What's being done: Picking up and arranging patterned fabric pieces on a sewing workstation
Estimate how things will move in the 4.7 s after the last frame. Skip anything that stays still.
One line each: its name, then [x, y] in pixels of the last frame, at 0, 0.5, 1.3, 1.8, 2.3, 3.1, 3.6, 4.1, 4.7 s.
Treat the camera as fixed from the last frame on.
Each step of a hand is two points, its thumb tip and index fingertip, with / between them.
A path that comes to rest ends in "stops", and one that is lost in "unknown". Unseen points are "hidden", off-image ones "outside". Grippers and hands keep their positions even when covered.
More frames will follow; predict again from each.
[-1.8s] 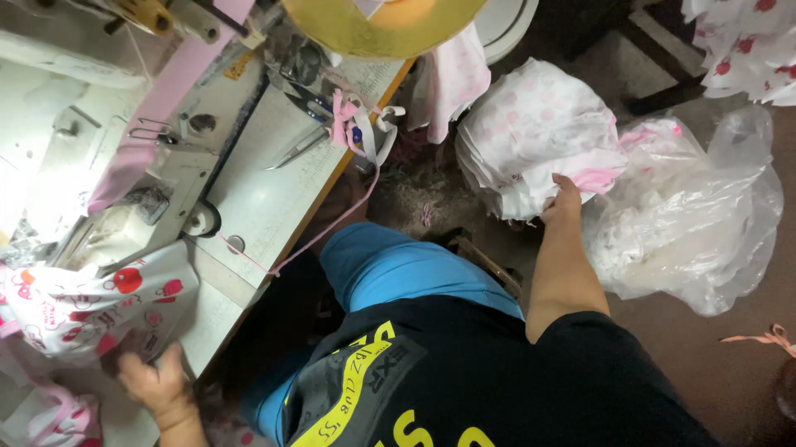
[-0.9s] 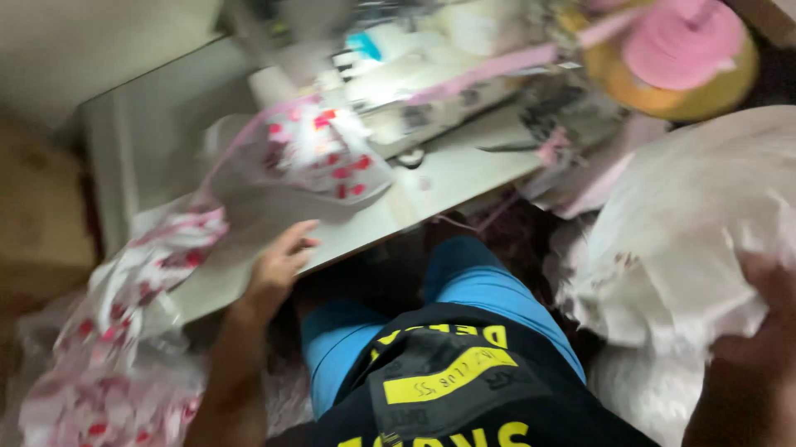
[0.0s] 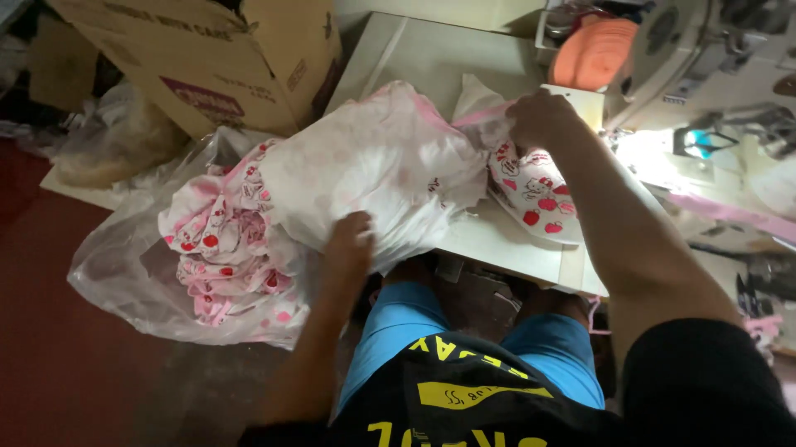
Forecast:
strawberry-print fabric piece: [532, 186] [547, 129] [547, 129] [547, 129] [547, 129] [547, 129] [547, 129] hidden hidden
strawberry-print fabric piece: hidden [376, 187] [398, 184] [397, 185] [475, 197] [582, 216] [582, 194] [592, 172] [581, 157]
left hand: [373, 228]/[372, 217] [397, 224]/[394, 227] [396, 232]/[393, 228] [394, 232]/[397, 226] [540, 169]/[545, 159] [599, 172]/[605, 153] [535, 158]/[527, 133] [559, 187]/[578, 159] [536, 195]/[562, 190]
right hand: [513, 138]/[513, 122] [490, 169]/[491, 158] [491, 171]/[505, 162] [426, 219]/[438, 164] [562, 227]/[562, 229] [623, 238]/[623, 237] [596, 243]/[596, 246] [588, 230]/[589, 215] [607, 219]/[617, 195]

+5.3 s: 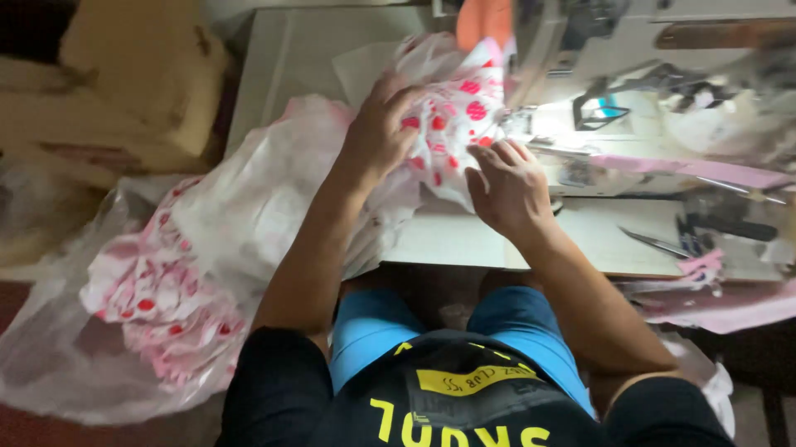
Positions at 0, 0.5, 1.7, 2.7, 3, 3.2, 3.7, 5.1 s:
strawberry-print fabric piece: [442, 124] [432, 82] [432, 82] [432, 82] [432, 82] [432, 82] hidden hidden
strawberry-print fabric piece: hidden [323, 201] [456, 208] [453, 188] [457, 166] [456, 161] [449, 116] [433, 104]
left hand: [410, 133]/[426, 97] [335, 233]/[335, 234] [502, 164]/[501, 129] [446, 112]/[432, 82] [466, 216]/[477, 208] [441, 215]/[464, 209] [440, 101]/[458, 96] [464, 190]/[478, 168]
right hand: [468, 170]/[466, 154] [380, 169]/[377, 161] [542, 208]/[542, 211] [499, 215]/[495, 215] [509, 224]/[516, 195] [511, 216]/[519, 188] [504, 171]/[501, 158] [492, 235]/[487, 226]

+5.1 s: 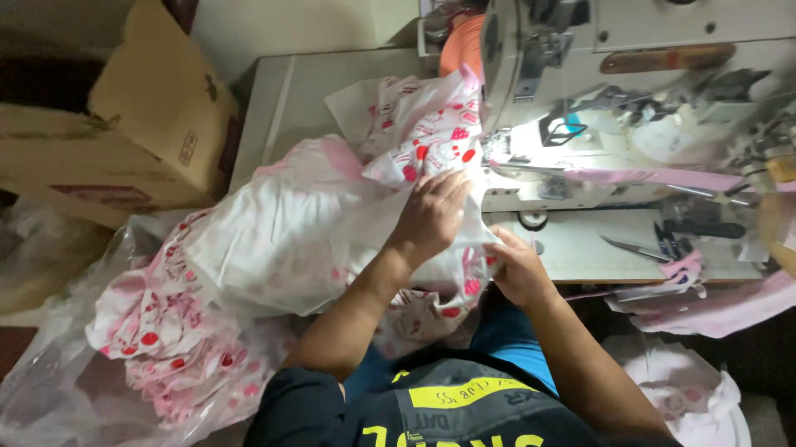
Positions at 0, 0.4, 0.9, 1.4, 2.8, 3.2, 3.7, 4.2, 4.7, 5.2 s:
strawberry-print fabric piece: [417, 255] [449, 233] [469, 215] [455, 186] [426, 135] [427, 117] stops
strawberry-print fabric piece: hidden hidden hidden hidden hidden [306, 232] [353, 234] [441, 228] [458, 215] [454, 195]
left hand: [459, 202]/[470, 180] [487, 179]/[482, 148] [422, 212]/[414, 188] [436, 117]/[422, 93] [360, 190]/[362, 178] [326, 275]/[329, 273] [424, 188]/[433, 179] [487, 181]/[484, 150] [420, 202]/[418, 177] [427, 137]/[422, 106]
right hand: [488, 244]/[483, 236] [527, 228]/[522, 228] [517, 247]/[510, 243] [493, 229]/[492, 235] [435, 178]/[432, 161] [367, 236]/[361, 217] [455, 240]/[445, 228] [528, 225]/[525, 228] [510, 255]/[508, 262] [495, 231]/[491, 236]

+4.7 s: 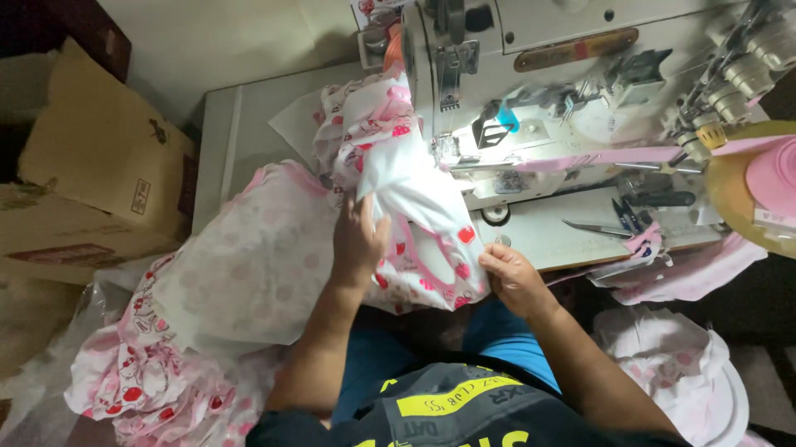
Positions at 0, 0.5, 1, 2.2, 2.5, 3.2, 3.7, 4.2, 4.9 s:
strawberry-print fabric piece: [417, 223] [409, 205] [404, 200] [362, 139] [362, 139] [362, 139] [362, 139] [362, 139] hidden
strawberry-print fabric piece: hidden hidden hidden [252, 263] [242, 273] [391, 242] [412, 235] [412, 225] [402, 213]
left hand: [382, 215]/[376, 191] [378, 150]/[369, 120] [400, 255]/[418, 227] [308, 293]/[308, 298] [262, 284]/[260, 291] [436, 194]/[427, 165] [393, 253]/[388, 226] [384, 184]/[371, 167] [404, 267]/[425, 232]
right hand: [478, 254]/[477, 260] [458, 233]/[455, 239] [462, 233]/[470, 221] [342, 243]/[335, 230] [338, 227]/[331, 222] [483, 218]/[483, 214] [459, 245]/[456, 240] [470, 261]/[467, 266] [459, 237]/[469, 234]

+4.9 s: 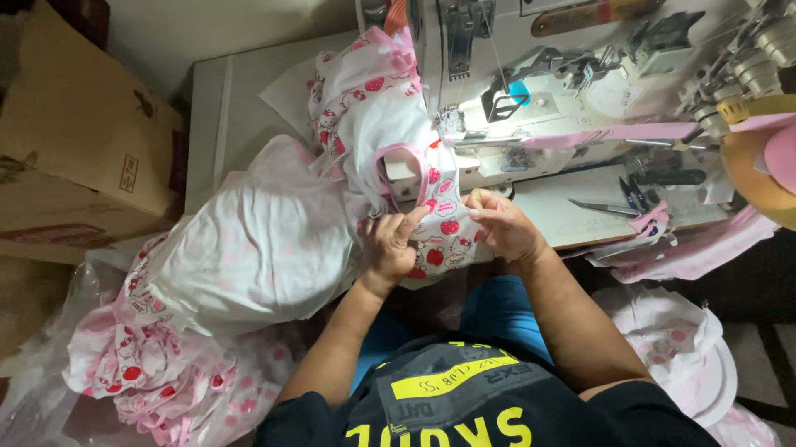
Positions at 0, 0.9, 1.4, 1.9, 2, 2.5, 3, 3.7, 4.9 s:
strawberry-print fabric piece: [410, 186] [386, 134] [348, 120] [355, 107] [355, 107] [355, 107] [355, 107] [355, 107] hidden
strawberry-print fabric piece: hidden hidden hidden [244, 257] [226, 256] [382, 234] [410, 219] [414, 198] [396, 159]
left hand: [407, 245]/[429, 209] [378, 132]/[392, 129] [327, 252]/[319, 246] [286, 273]/[287, 282] [260, 262]/[256, 270] [432, 185]/[424, 173] [433, 151]/[421, 127] [385, 153]/[367, 126] [380, 194]/[389, 192]
right hand: [464, 214]/[475, 211] [452, 167]/[447, 159] [364, 145]/[359, 133] [342, 210]/[339, 191] [343, 202]/[336, 190] [465, 220]/[458, 217] [482, 201]/[481, 201] [460, 226]/[460, 232] [459, 186]/[452, 173]

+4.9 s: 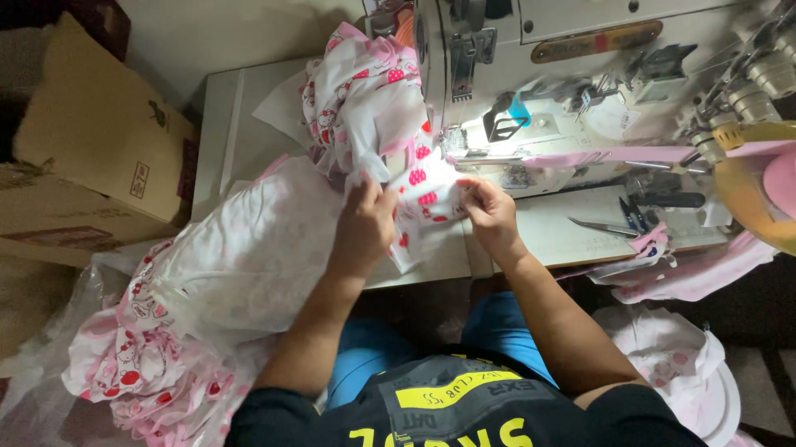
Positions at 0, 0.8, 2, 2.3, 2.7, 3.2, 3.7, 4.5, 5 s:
strawberry-print fabric piece: [404, 168] [346, 141] [355, 108] [355, 108] [355, 108] hidden hidden hidden hidden
strawberry-print fabric piece: hidden [291, 251] [403, 230] [435, 221] [416, 214] [404, 201] [396, 172] [392, 153] [397, 160]
left hand: [387, 202]/[395, 201] [327, 297]/[321, 295] [447, 182]/[438, 154] [403, 231]/[411, 207] [385, 177]/[378, 148] [403, 217]/[421, 187] [395, 169]/[413, 160] [413, 165]/[407, 128] [399, 150]/[390, 125]
right hand: [464, 197]/[458, 184] [368, 178]/[364, 170] [483, 218]/[479, 212] [485, 231]/[481, 232] [462, 250]/[460, 256] [462, 239]/[458, 218] [461, 203]/[454, 181] [469, 244]/[460, 224] [475, 245]/[467, 235]

